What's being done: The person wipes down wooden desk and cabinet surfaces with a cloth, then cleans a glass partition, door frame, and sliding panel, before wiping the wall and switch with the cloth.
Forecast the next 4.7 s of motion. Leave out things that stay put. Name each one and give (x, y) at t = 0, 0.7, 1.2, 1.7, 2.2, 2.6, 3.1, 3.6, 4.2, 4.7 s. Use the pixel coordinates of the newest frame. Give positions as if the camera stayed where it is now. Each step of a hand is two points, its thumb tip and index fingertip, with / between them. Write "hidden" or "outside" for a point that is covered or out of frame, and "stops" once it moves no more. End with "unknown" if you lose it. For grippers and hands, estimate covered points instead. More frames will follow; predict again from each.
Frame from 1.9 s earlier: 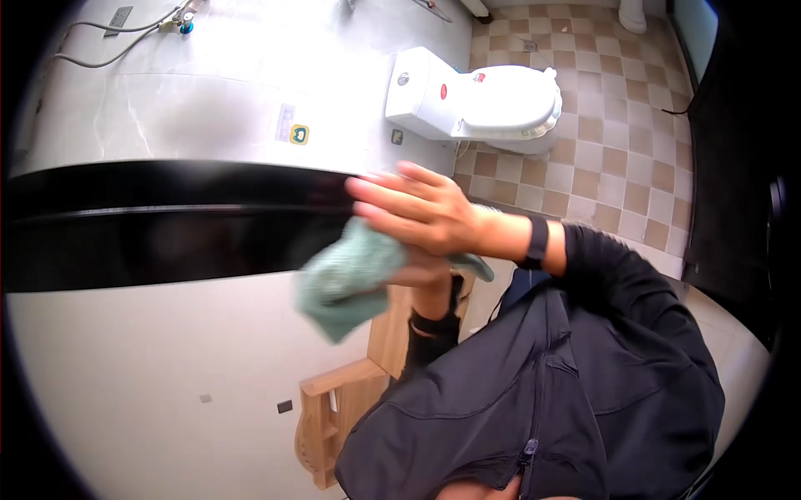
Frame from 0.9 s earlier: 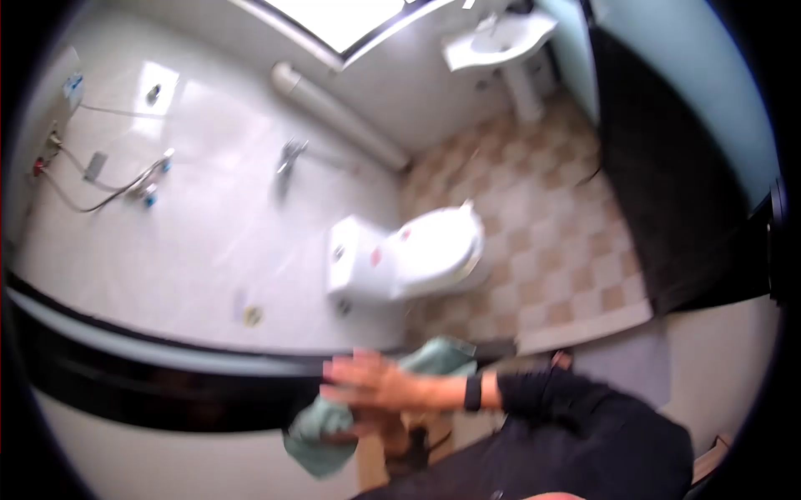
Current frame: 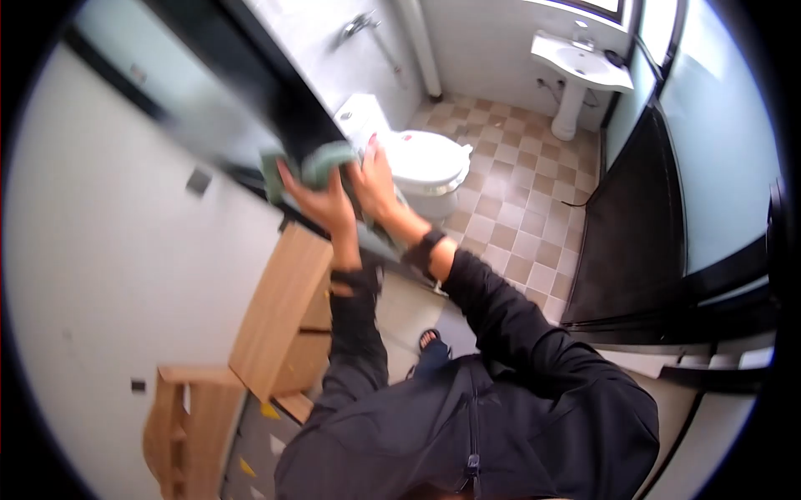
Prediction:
green cleaning cloth: (320, 167) (367, 210) (312, 149) (351, 174) (303, 130) (373, 200) (383, 126) (396, 216) (392, 199) (361, 193)
left hand: (338, 158)/(281, 160) (381, 210)/(346, 206) (337, 158)/(278, 151) (357, 185)/(342, 171) (340, 144)/(298, 138) (374, 224)/(362, 214) (388, 172)/(365, 156) (389, 239)/(361, 227) (390, 221)/(369, 226) (336, 225)/(335, 228)
right hand: (347, 158)/(367, 138) (397, 215)/(402, 187) (364, 152)/(362, 150) (362, 172)/(369, 152) (353, 150)/(346, 140) (385, 213)/(385, 199) (379, 149)/(381, 123) (396, 217)/(389, 207) (385, 205)/(377, 195) (364, 185)/(356, 175)

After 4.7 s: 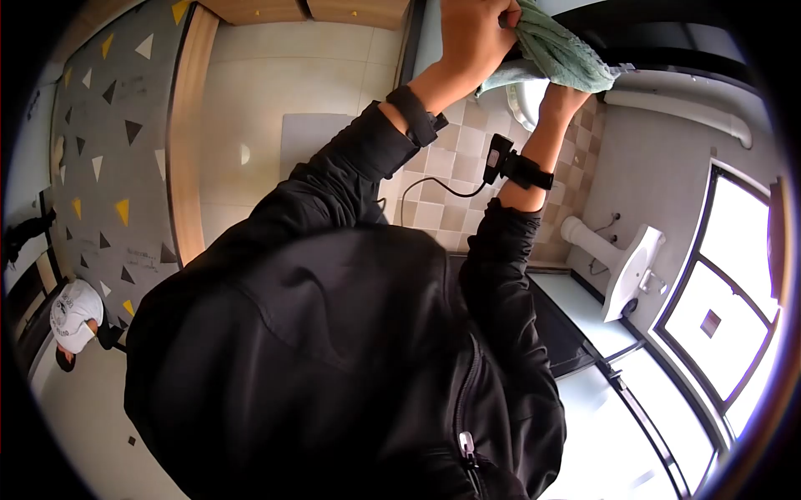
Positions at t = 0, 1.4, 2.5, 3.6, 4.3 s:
green cleaning cloth: (557, 52) (540, 51) (471, 88) (447, 93) (425, 102)
left hand: (507, 15)/(507, 16) (531, 40)/(517, 12) (438, 88)/(432, 78) (391, 103)/(392, 97) (406, 103)/(405, 100)
right hand: (562, 52)/(572, 42) (516, 51)/(530, 36) (462, 90)/(459, 82) (432, 99)/(443, 86) (412, 112)/(412, 108)

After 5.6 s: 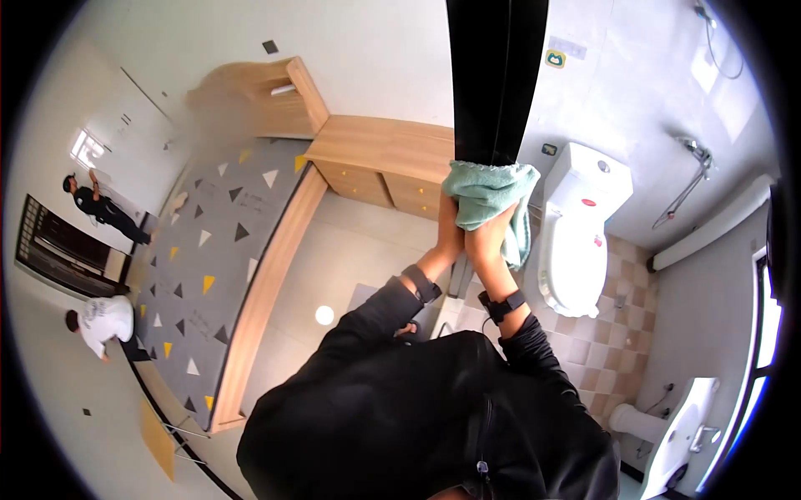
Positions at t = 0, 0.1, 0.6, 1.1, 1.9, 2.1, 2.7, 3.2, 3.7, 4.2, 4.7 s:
green cleaning cloth: (491, 194) (493, 183) (511, 63) (502, 138) (499, 202) (531, 277) outside hidden hidden hidden outside
left hand: (473, 195)/(459, 171) (477, 187)/(463, 163) outside (475, 151)/(456, 123) (484, 217)/(485, 190) (526, 287)/(538, 261) outside unknown
right hand: (471, 190)/(502, 170) (478, 182)/(509, 160) outside (486, 146)/(523, 114) (498, 213)/(513, 195) (532, 287)/(544, 277) unknown

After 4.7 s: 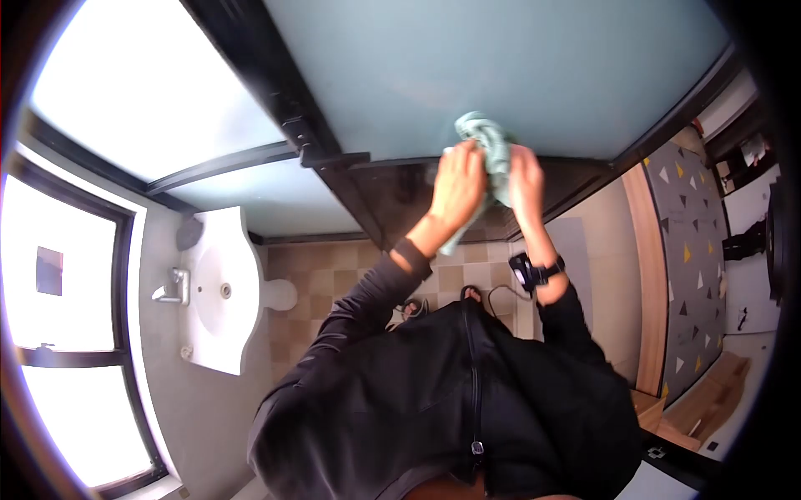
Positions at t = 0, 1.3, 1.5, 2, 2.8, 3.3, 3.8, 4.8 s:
green cleaning cloth: (488, 155) (533, 168) (577, 172) (577, 178) (578, 187) (574, 168) (373, 182) (561, 191)
left hand: (479, 170)/(479, 152) (537, 187)/(526, 161) (573, 194)/(577, 166) unknown
right hand: (518, 153)/(511, 147) (529, 185)/(525, 172) (572, 186)/(573, 175) unknown

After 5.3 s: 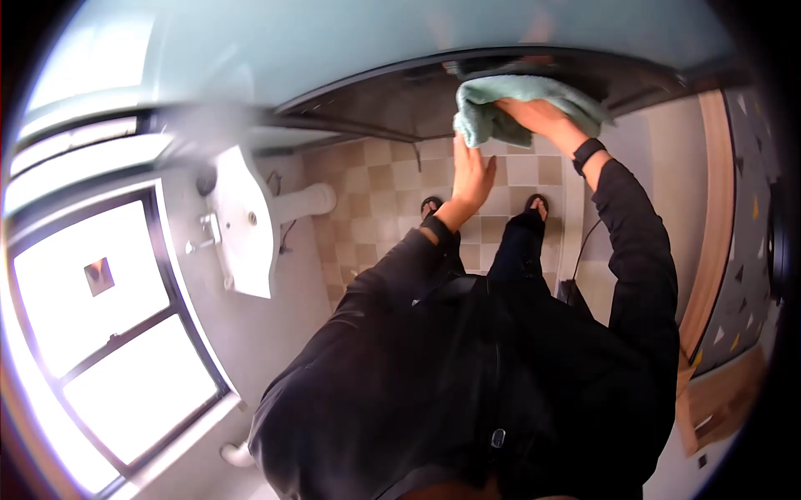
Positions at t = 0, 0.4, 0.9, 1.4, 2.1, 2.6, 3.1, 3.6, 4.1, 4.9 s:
green cleaning cloth: (516, 105) (356, 134) (493, 99) (551, 106) (510, 87) (479, 112) (482, 99) (477, 119) (450, 120) (435, 132)
left hand: (492, 160)/(471, 127) (349, 185)/(324, 175) (437, 98)/(448, 89) (472, 101)/(476, 89) (341, 105)/(362, 79) (348, 129)/(364, 105) (328, 111)/(338, 86) (387, 117)/(375, 115) (396, 124)/(378, 118) (415, 140)/(413, 134)
right hand: (496, 107)/(486, 93) (386, 112)/(370, 104) (509, 104)/(498, 91) (579, 114)/(592, 103) (649, 96)/(651, 83) (583, 101)/(578, 86) (560, 72)/(586, 77) (543, 101)/(558, 105) (523, 107)/(531, 101) (496, 107)/(504, 105)

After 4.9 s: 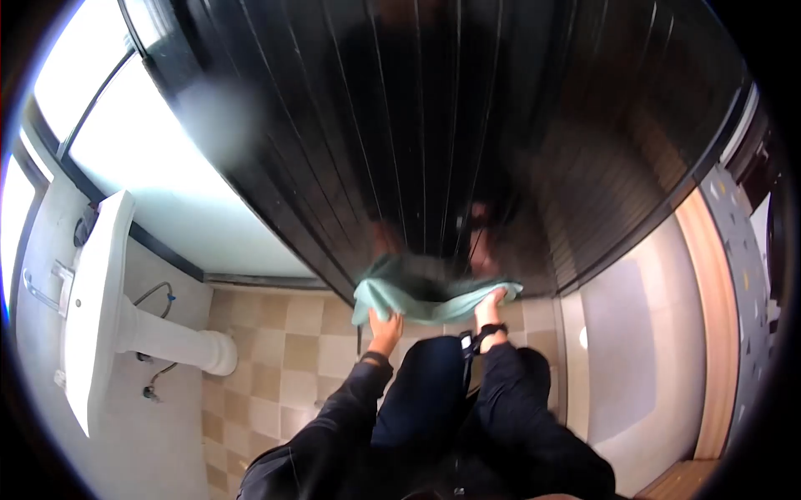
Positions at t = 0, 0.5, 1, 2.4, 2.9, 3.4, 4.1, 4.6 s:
green cleaning cloth: (432, 304) (466, 138) (431, 265) (425, 255) (326, 188) (370, 286) (294, 203) (370, 304)
left hand: (399, 312)/(397, 303) (323, 89)/(314, 72) (416, 289)/(413, 271) (399, 261)/(390, 247) (318, 211)/(299, 189) (365, 283)/(355, 264) (297, 209)/(265, 180) (369, 315)/(360, 296)
right hand: (525, 270)/(529, 271) (624, 128)/(657, 97) (456, 268)/(450, 247) (445, 254)/(450, 236) (318, 178)/(317, 160) (393, 290)/(391, 280) (295, 185)/(288, 172) (381, 301)/(378, 293)

